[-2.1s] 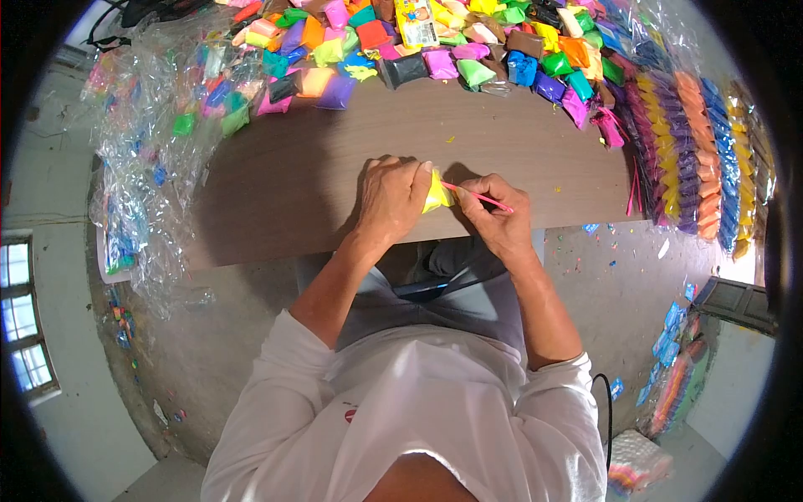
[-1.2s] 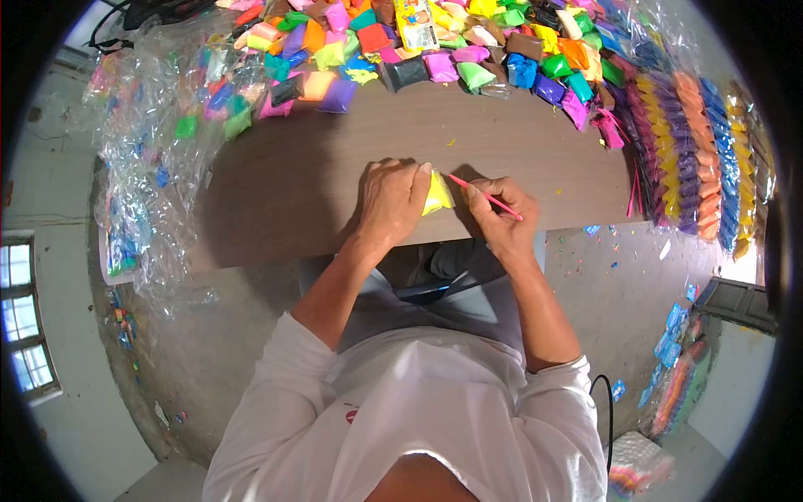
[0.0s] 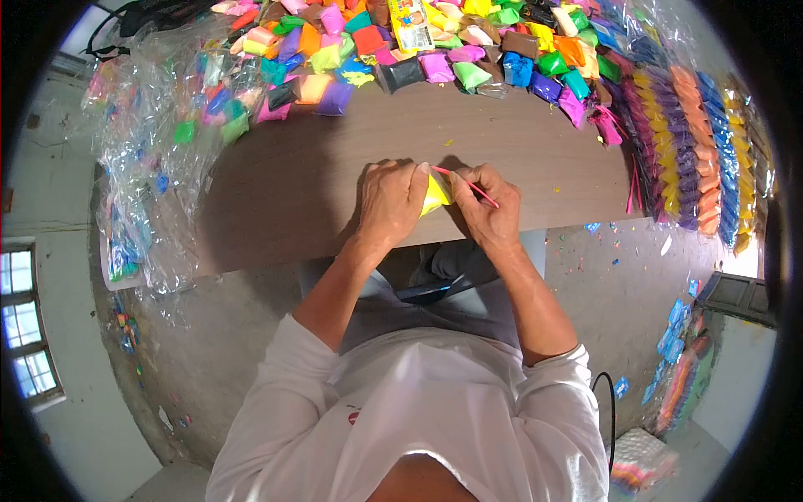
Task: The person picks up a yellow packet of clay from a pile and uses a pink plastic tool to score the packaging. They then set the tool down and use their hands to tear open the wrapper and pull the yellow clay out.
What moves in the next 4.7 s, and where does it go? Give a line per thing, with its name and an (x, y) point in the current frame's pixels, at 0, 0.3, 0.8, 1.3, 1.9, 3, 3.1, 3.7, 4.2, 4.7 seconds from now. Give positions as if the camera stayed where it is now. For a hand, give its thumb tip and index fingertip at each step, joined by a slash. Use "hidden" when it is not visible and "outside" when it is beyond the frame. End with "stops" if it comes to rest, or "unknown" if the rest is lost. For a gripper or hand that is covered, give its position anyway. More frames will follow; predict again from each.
yellow clay packet: (433, 195) (432, 194) (433, 196) (432, 196) (431, 195) (388, 213) (386, 228) (377, 277) (374, 286) (384, 289)
pink plastic tool: (468, 184) (486, 192) (477, 196) (465, 196) (518, 156) (592, 154) stops
left hand: (424, 167)/(414, 182) (424, 168)/(412, 183) (426, 169)/(414, 184) (427, 169)/(413, 184) (423, 169)/(409, 182) (385, 216)/(391, 225) (384, 231)/(391, 238) (371, 283)/(381, 284) (371, 299)/(378, 305) (374, 303)/(377, 313)
right hand: (455, 179)/(462, 185) (473, 183)/(477, 190) (461, 191)/(466, 197) (451, 188)/(460, 190) (503, 151)/(501, 158) (404, 206)/(394, 206) (396, 222)/(386, 219) (387, 283)/(381, 280) (388, 290)/(376, 280) (383, 290)/(396, 300)

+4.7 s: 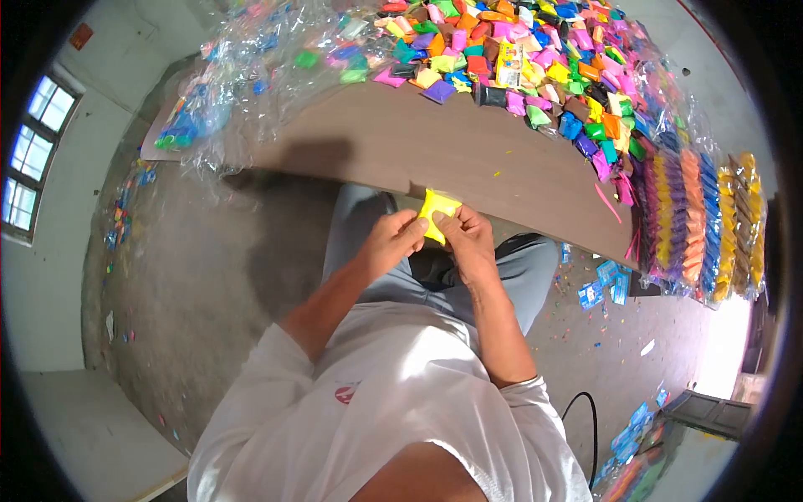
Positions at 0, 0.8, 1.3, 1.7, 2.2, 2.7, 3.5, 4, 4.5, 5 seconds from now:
yellow clay packet: (438, 213) (427, 212) (404, 220) (363, 143) (348, 97) (336, 100) (344, 105) stops
yellow clay packet: (595, 109) (595, 109) (595, 109) (595, 109) (595, 109) (595, 109) (595, 109) (593, 106) (588, 107) (465, 196)
left hand: (426, 222)/(420, 237) (414, 215)/(414, 228) (398, 216)/(400, 230) (334, 134)/(347, 155) (316, 112)/(313, 129) (315, 114)/(314, 129) (320, 115)/(316, 130) (358, 131)/(360, 154) (415, 149)/(414, 170) (471, 192)/(466, 202)
right hand: (437, 215)/(442, 228) (435, 208)/(432, 206) (412, 226)/(406, 204) (379, 140)/(381, 140) (373, 103)/(381, 96) (343, 106)/(339, 90) (465, 74)/(465, 69) (589, 107)/(599, 112) (585, 118)/(580, 109) (476, 203)/(472, 207)

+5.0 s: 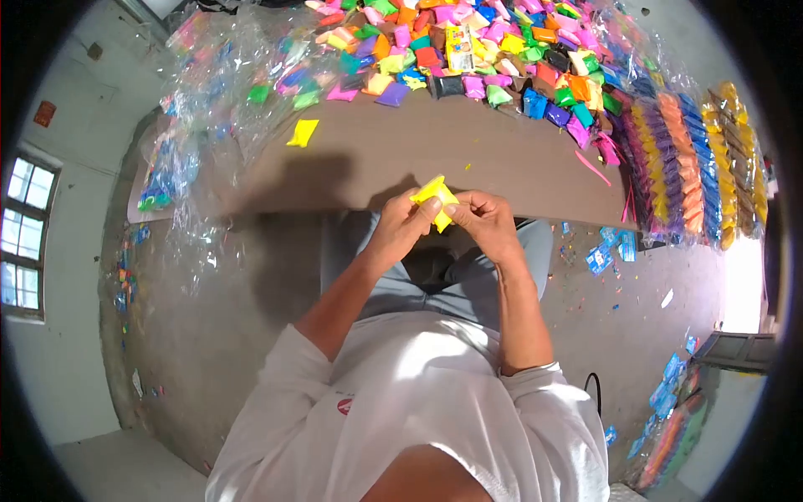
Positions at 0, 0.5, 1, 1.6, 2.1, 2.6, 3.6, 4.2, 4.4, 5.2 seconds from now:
yellow clay packet: (435, 201) (429, 217) (432, 223) (432, 212) (426, 210) (427, 209) (424, 205) (428, 209) (427, 208) (434, 212)
left hand: (438, 198)/(438, 206) (410, 214)/(424, 234) (422, 216)/(435, 230) (412, 208)/(428, 225) (407, 210)/(422, 221) (413, 210)/(422, 223) (410, 209)/(420, 223) (414, 211)/(422, 225) stops
right hand: (448, 206)/(446, 210) (455, 209)/(445, 213) (445, 213)/(433, 219) (438, 216)/(441, 231) (448, 216)/(447, 217) (438, 224)/(439, 232) (436, 228)/(429, 221) (439, 221)/(433, 225) (439, 220)/(438, 231) (444, 218)/(443, 234)

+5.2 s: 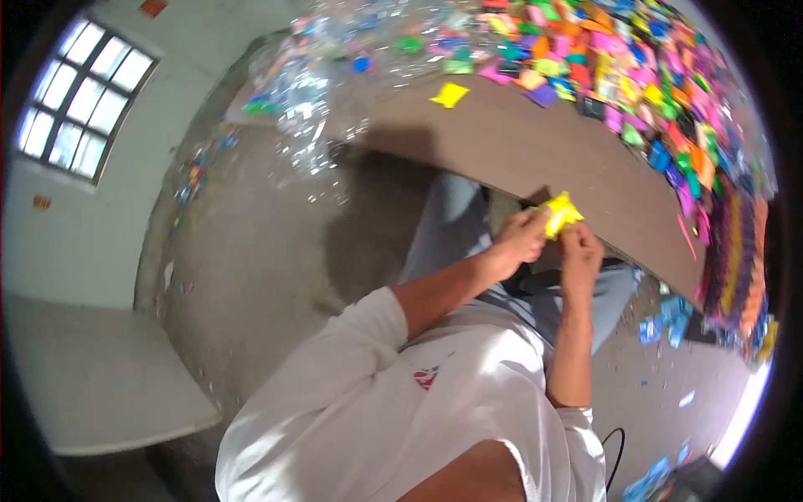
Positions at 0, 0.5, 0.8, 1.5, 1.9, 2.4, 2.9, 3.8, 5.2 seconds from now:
yellow clay packet: (560, 215) (553, 216) (545, 215) (483, 215) (494, 191) (487, 195) (490, 198) (494, 205) (484, 194)
clear plastic bag: (311, 141) (311, 141) (311, 141) (311, 141) (311, 141) (291, 154) (298, 69) (352, 89) (352, 89)
left hand: (545, 208)/(544, 228) (542, 208)/(541, 231) (534, 207)/(534, 230) (476, 213)/(482, 227) (466, 200)/(476, 210) (468, 208)/(478, 221) (481, 196)/(489, 213) (485, 199)/(492, 217) (471, 200)/(476, 217)
right hand: (567, 224)/(560, 238) (561, 225)/(556, 231) (555, 222)/(553, 238) (349, 185)/(371, 161) (317, 197)/(350, 160) (278, 172)/(295, 157) (295, 50)/(292, 52) (288, 120)/(271, 106) (333, 183)/(332, 174)

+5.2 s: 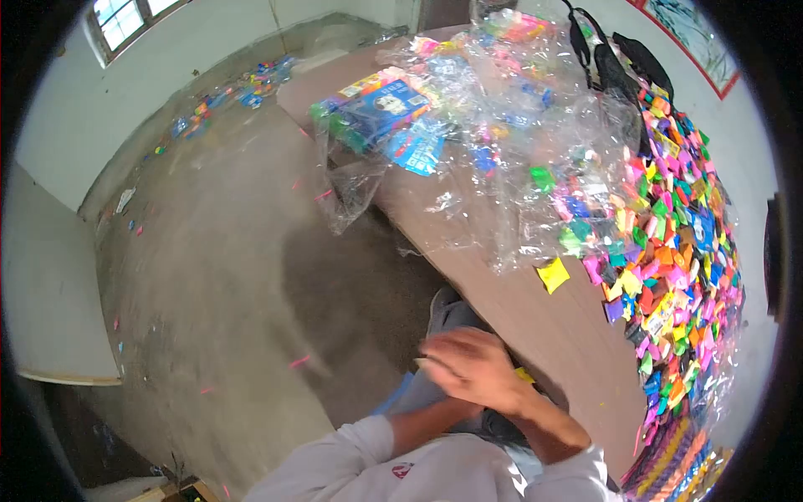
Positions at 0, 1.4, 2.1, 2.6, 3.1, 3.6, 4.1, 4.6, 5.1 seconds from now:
yellow clay packet: (523, 375) (563, 470) (582, 470) (581, 475) (566, 477) (561, 474) (558, 460) (559, 473) (559, 480)
left hand: (510, 376)/(504, 389) (568, 467)/(557, 469) (584, 464)/(573, 471) (584, 473)/(568, 478) (568, 467)/(558, 475) (561, 453)/(542, 479) (552, 467)/(540, 469) (556, 478)/(542, 483) (556, 479)/(541, 487)
right hand: (434, 362)/(436, 349) (565, 471)/(569, 452) (604, 472)/(592, 471) (598, 475)/(593, 468) (579, 478)/(583, 468) (559, 483)/(569, 473) (565, 477)/(563, 468) (560, 487)/(550, 485) (564, 488)/(558, 483)

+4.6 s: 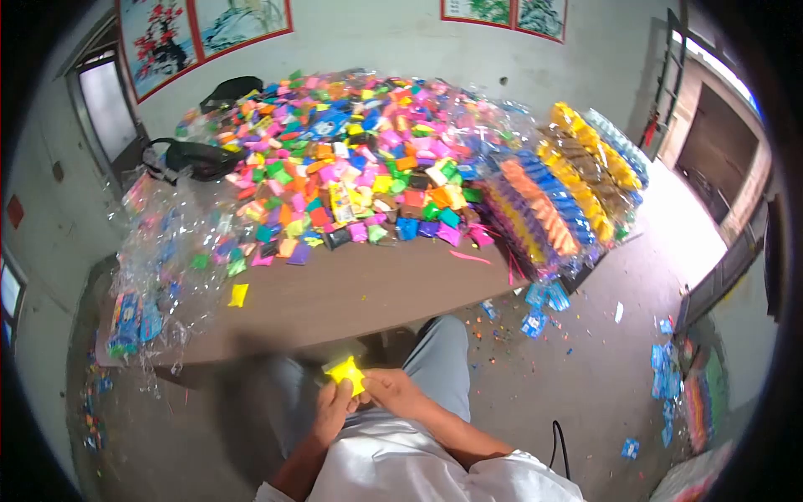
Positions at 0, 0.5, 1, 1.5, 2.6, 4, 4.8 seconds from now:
yellow clay packet: (345, 375) (357, 378) (353, 367) (359, 375) (359, 367) (360, 372) (362, 375)
left hand: (348, 380)/(361, 392) (353, 380)/(365, 396) (348, 371)/(363, 385) (357, 377)/(367, 388) (361, 379)/(360, 378) (359, 374)/(361, 370) (358, 374)/(363, 371)
right hand: (364, 380)/(358, 388) (365, 378)/(364, 380) (378, 364)/(372, 362) (367, 357)/(361, 361) stops

